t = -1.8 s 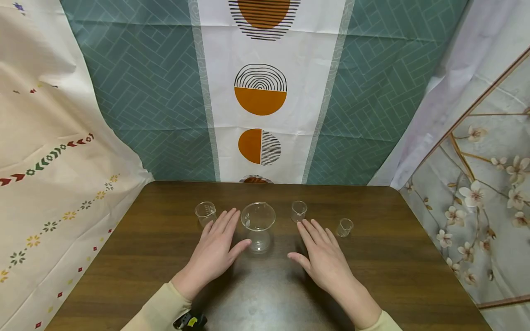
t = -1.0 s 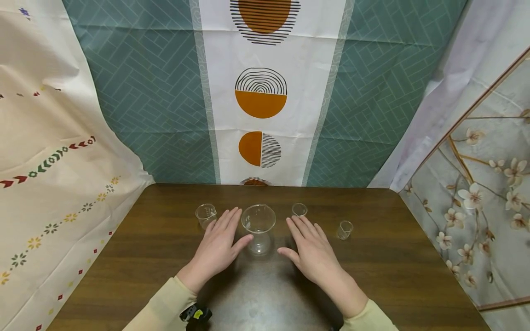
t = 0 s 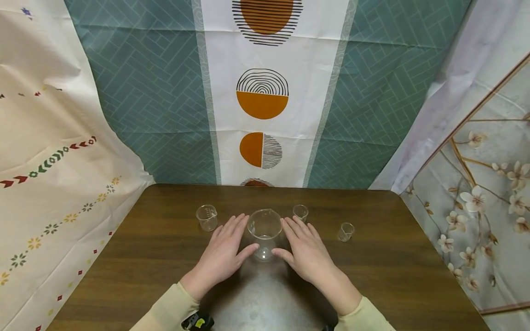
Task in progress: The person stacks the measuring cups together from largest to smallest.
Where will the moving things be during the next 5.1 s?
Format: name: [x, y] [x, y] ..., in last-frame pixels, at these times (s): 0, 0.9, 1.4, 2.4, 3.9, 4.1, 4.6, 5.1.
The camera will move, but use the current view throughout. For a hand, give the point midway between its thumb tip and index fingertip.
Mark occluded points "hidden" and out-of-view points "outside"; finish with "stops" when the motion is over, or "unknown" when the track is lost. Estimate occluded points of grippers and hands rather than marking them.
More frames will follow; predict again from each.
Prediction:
large clear glass beaker: [265, 235] [272, 246] [274, 249] stops
left hand: [250, 231] [256, 246] [258, 251] [262, 252] [244, 238] [243, 236] [237, 230] [234, 227]
right hand: [275, 236] [282, 246] [285, 248] [279, 240] [273, 240] stops

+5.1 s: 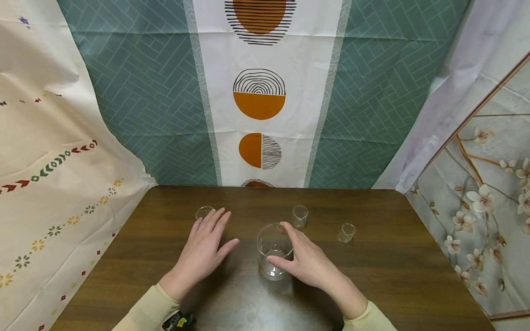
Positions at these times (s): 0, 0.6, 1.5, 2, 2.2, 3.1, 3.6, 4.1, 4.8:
medium clear glass beaker: [204, 212] [204, 212] [204, 212] [204, 212] [204, 212] [208, 219] [210, 222] stops
left hand: [231, 228] [222, 221] [211, 216] [208, 214] [207, 213] [205, 214] [205, 213] [204, 216] [205, 219]

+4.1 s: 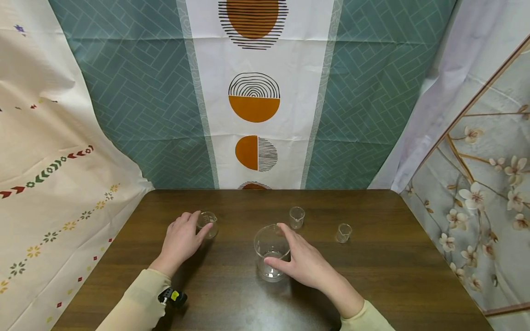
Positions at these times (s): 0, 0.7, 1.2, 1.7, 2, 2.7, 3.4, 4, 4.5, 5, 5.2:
medium clear glass beaker: [207, 225] [208, 226] [209, 227] [209, 228] [209, 228] [211, 227] [218, 224] [226, 225] [231, 227] [236, 229] [239, 230]
left hand: [201, 219] [202, 222] [203, 222] [204, 225] [204, 225] [205, 224] [215, 222] [224, 224] [229, 227] [235, 230] [236, 230]

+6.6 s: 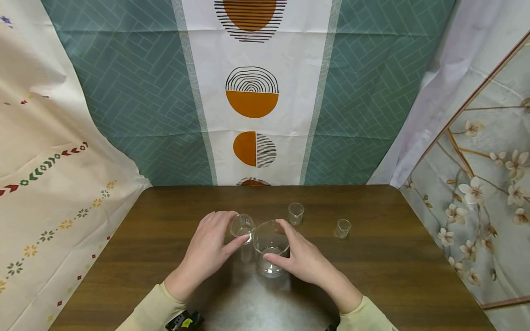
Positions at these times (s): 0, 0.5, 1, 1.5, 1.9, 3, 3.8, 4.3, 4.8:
medium clear glass beaker: [242, 228] [244, 222] [247, 221] [256, 224] [262, 228] [270, 236] [273, 238] stops
left hand: [240, 229] [242, 223] [246, 222] [255, 225] [261, 229] [269, 232] [270, 236] stops

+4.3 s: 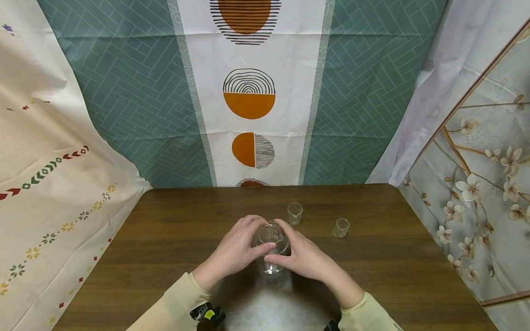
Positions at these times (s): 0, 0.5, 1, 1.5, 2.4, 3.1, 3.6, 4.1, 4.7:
medium clear glass beaker: [271, 239] [271, 240] [273, 241] [272, 243] [273, 246] [273, 249] [270, 258] stops
left hand: [269, 236] [270, 239] [273, 240] [273, 243] [271, 246] [272, 248] [272, 248] [272, 247] [273, 243]

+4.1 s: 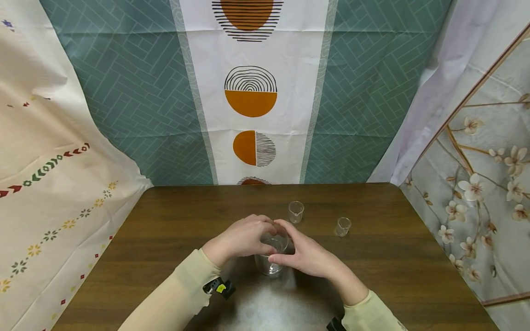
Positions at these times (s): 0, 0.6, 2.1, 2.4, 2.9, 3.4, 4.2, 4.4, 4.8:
left hand: [273, 246] [274, 242] [268, 233] [268, 233] [267, 238] stops

